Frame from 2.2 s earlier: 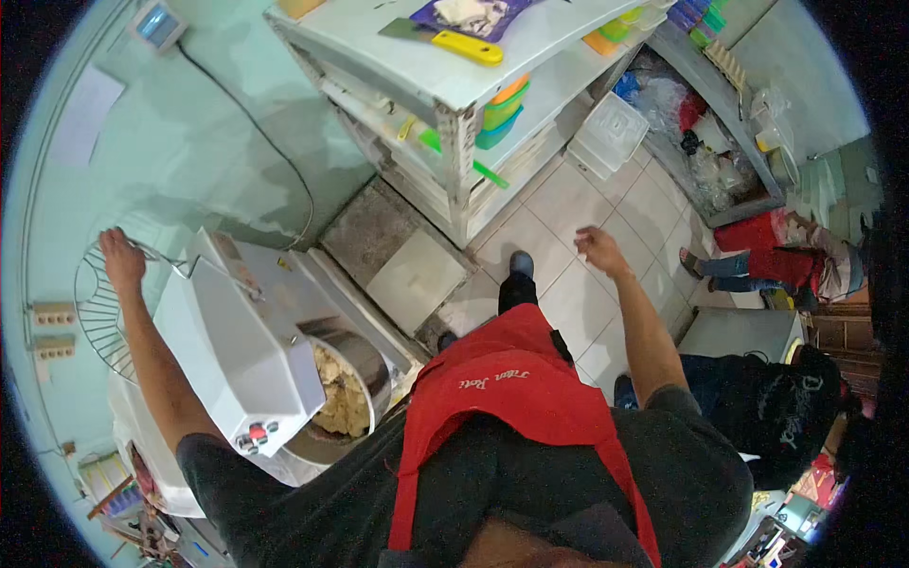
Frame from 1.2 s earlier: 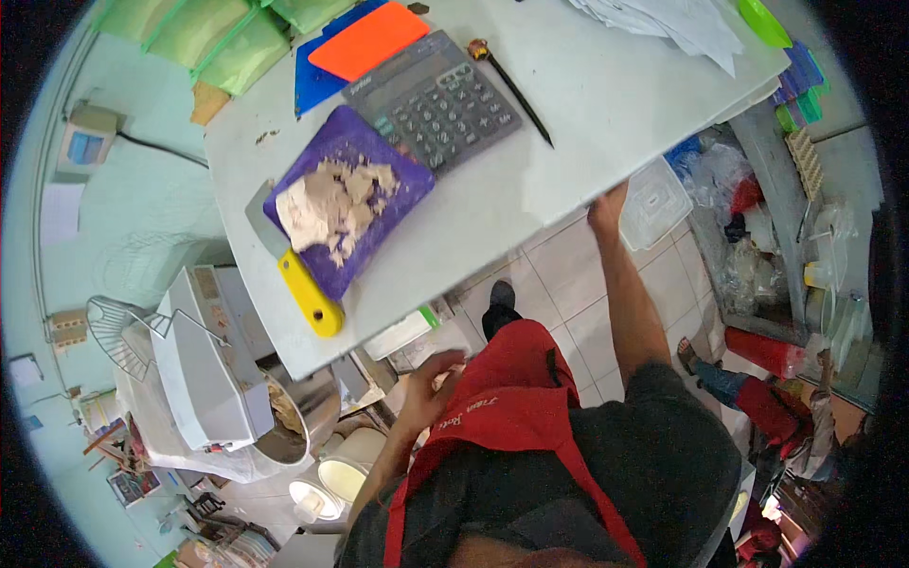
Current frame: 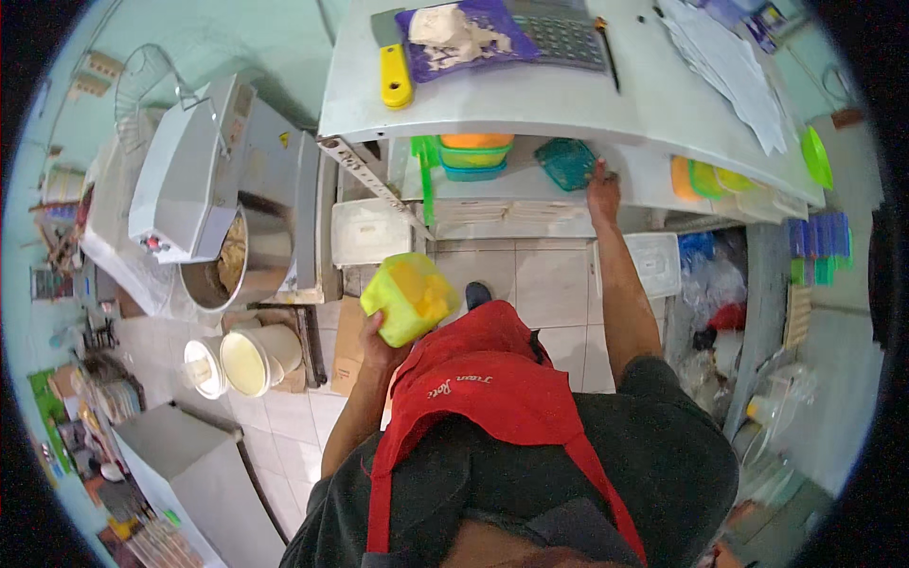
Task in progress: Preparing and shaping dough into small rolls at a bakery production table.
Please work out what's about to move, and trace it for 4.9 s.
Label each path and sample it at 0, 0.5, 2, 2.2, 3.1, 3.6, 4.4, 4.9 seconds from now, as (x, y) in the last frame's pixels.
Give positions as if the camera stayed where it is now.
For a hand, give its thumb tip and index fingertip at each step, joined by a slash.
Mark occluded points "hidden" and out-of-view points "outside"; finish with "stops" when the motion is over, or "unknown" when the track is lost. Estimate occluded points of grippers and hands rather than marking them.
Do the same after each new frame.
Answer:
lime green plastic container: (409, 298) (321, 352) (222, 353) (226, 341) (193, 341) (200, 327) (193, 332) (188, 341)
green plastic spatula: (425, 173) (396, 196) (169, 350) (170, 334) (186, 284) (116, 312) (152, 325) (182, 286)
lump of yellow butter: (420, 288) (333, 345) (241, 347) (235, 331) (227, 273) stops
left hand: (375, 313)/(400, 284) (287, 384)/(304, 340) (205, 369)/(211, 340) (212, 357)/(221, 338) (180, 353)/(186, 341) (180, 328)/(199, 316) (177, 342)/(188, 317) (175, 354)/(184, 329)
right hand: (595, 161)/(604, 169) (435, 214)/(444, 189) (236, 348)/(240, 345) (231, 335)/(235, 331) (264, 283)/(251, 271) (190, 298)/(175, 299) (218, 329)/(216, 326) (260, 278)/(245, 270)

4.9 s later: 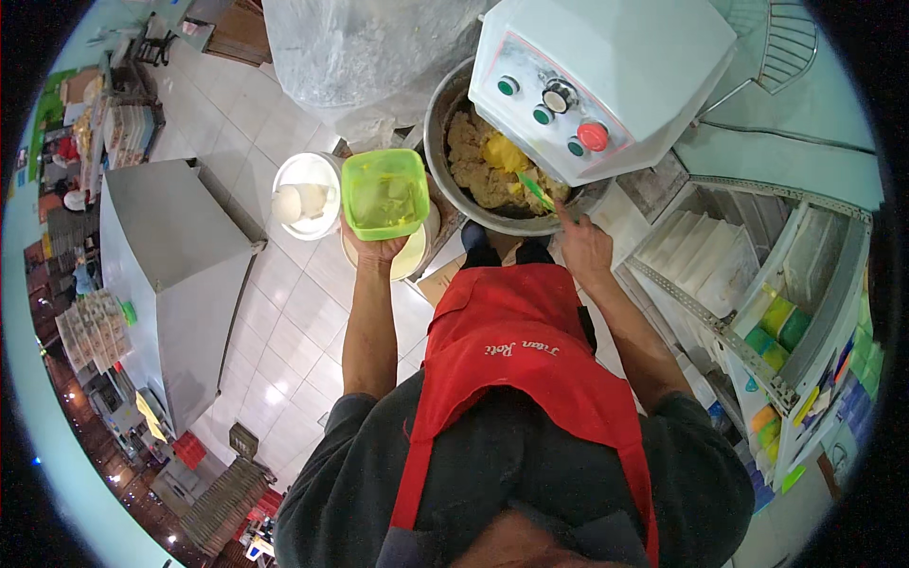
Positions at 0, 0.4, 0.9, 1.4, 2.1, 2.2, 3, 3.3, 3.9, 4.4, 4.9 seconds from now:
lime green plastic container: (385, 193) (423, 195) (360, 237) (375, 301) (368, 318) (368, 339) (387, 334) (392, 347) (399, 347) (394, 356) (380, 255)
green plastic spatula: (538, 193) (465, 184) (481, 185) (495, 137) (489, 125) (470, 138) (476, 152) (484, 184) (511, 133) (493, 117) (543, 217)
left hand: (343, 195)/(385, 168) (384, 197)/(417, 149) (325, 248)/(349, 217) (344, 307)/(368, 284) (336, 325)/(356, 305) (338, 346)/(357, 325) (357, 341)/(378, 319) (362, 356)/(380, 333) (370, 354)/(390, 334) (367, 363)/(383, 343) (343, 265)/(365, 236)
right hand: (574, 234)/(558, 200) (498, 201)/(469, 179) (510, 219)/(499, 207) (498, 173)/(502, 174) (499, 163)/(505, 156) (479, 179)/(482, 172) (498, 177)/(496, 186) (505, 209)/(509, 214) (509, 162)/(512, 168) (483, 148)/(484, 155) (549, 252)/(558, 231)

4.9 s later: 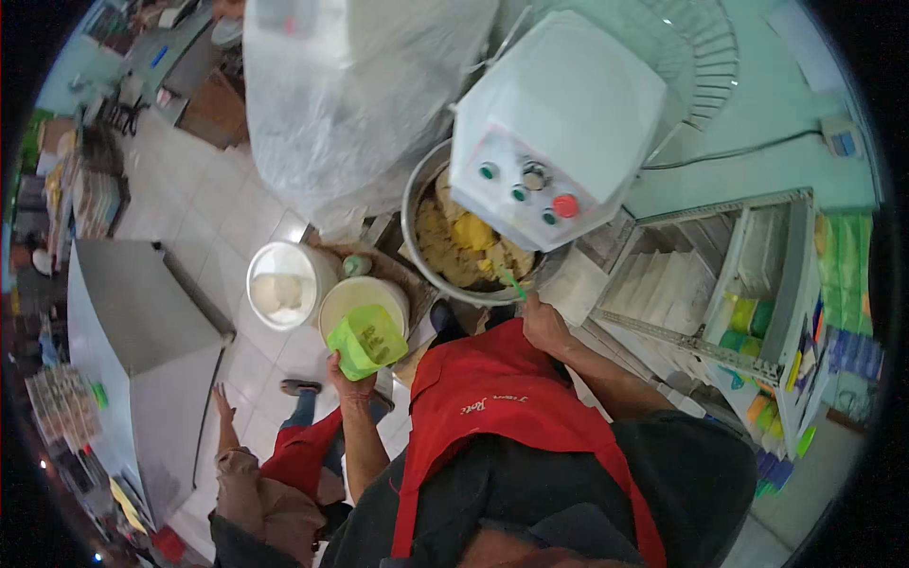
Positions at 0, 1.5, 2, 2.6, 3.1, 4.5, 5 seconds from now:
lime green plastic container: (366, 341) (500, 249) (490, 249) (561, 336) (639, 380) (688, 489) (708, 498)
teal container lid: hidden hidden (736, 379) (736, 379) (719, 375) (699, 502) (721, 505)
green plastic spatula: (516, 285) (600, 239) (630, 352) (708, 352) stops
left hand: (333, 353)/(349, 323) (494, 243)/(474, 173) (481, 249)/(477, 172) (567, 345)/(556, 285) (655, 383)/(641, 336) (705, 481)/(694, 467) (703, 473)/(710, 455)
right hand: (524, 317)/(529, 297) (568, 250)/(563, 252) (602, 351)/(584, 355) (692, 359)/(697, 368) (714, 385)/(712, 383) (689, 502)/(681, 489) (712, 507)/(706, 499)

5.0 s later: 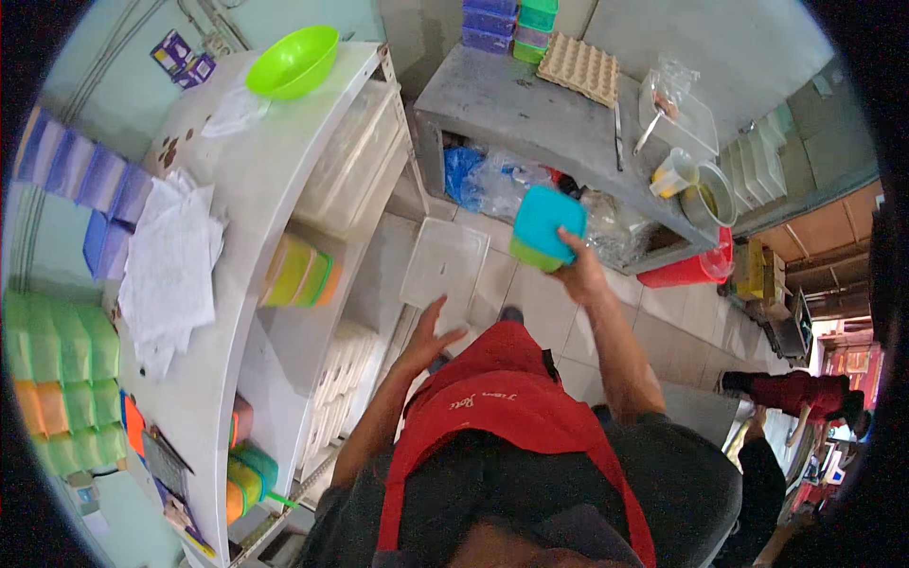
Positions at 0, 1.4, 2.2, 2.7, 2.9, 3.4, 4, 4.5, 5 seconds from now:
left hand: (464, 332)/(440, 294) (532, 361)/(524, 356) (511, 478)/(505, 476) (511, 494)/(510, 489) (505, 512)/(501, 507) outside (456, 546)/(462, 535) (482, 540)/(484, 528) (491, 550)/(495, 541)
right hand: (563, 229)/(551, 226) (537, 225)/(523, 227) (457, 423)/(450, 410) (395, 477)/(385, 471) (382, 504)/(368, 496) (444, 514)/(449, 497) (452, 502)/(452, 485) (464, 495)/(482, 478) (422, 531)/(412, 522)

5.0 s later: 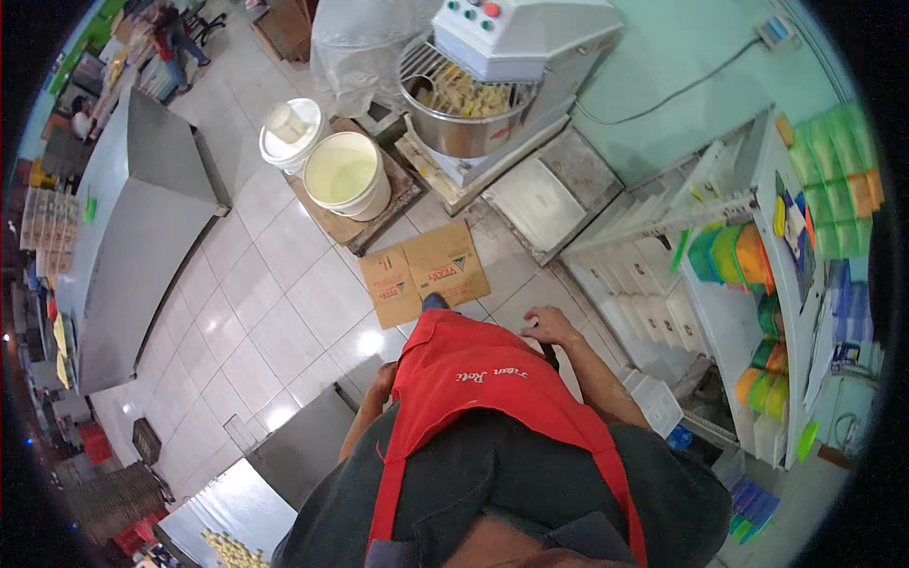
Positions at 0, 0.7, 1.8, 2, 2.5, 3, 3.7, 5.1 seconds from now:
left hand: (401, 362)/(401, 362) (381, 345)/(383, 346) (362, 317)/(367, 318) (359, 327)/(364, 330) (364, 319)/(367, 322) (370, 323)/(375, 326) stops
right hand: (523, 336)/(528, 323) (482, 252)/(496, 254) (445, 235)/(451, 229) (436, 239)/(441, 234) (458, 232)/(462, 228) (513, 248)/(524, 246) (497, 233)/(500, 228) (485, 226)/(488, 225)

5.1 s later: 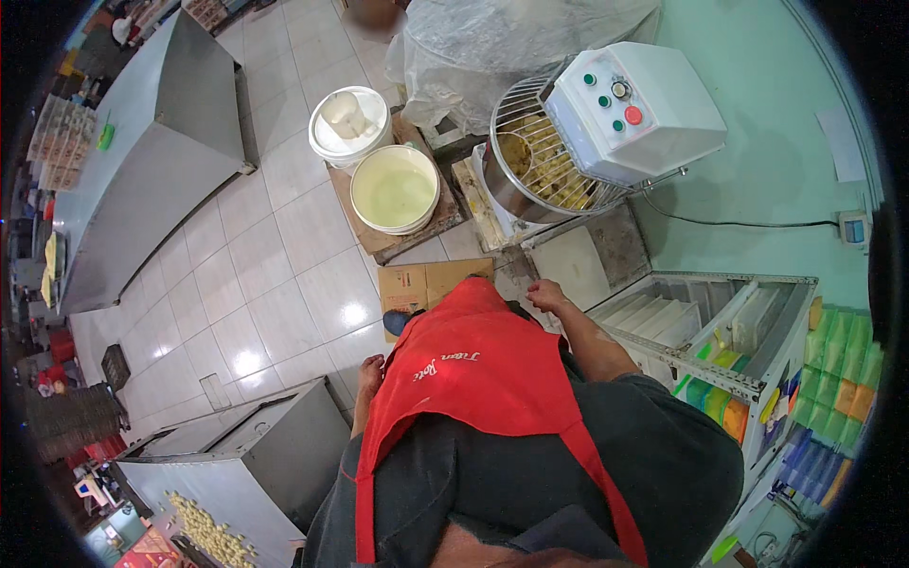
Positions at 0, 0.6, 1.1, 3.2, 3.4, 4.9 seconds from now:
white rolling pin: hidden hidden hidden (148, 494) (148, 494) (140, 477)
left hand: (383, 357)/(384, 351) (377, 356)/(380, 353) (363, 365)/(365, 364) (153, 449)/(155, 451) (162, 462)/(166, 469) (142, 481)/(148, 493)
right hand: (525, 296)/(527, 292) (518, 290)/(521, 285) (480, 271)/(481, 268) (155, 283)/(156, 280) (130, 312)/(132, 311) (139, 476)/(142, 482)

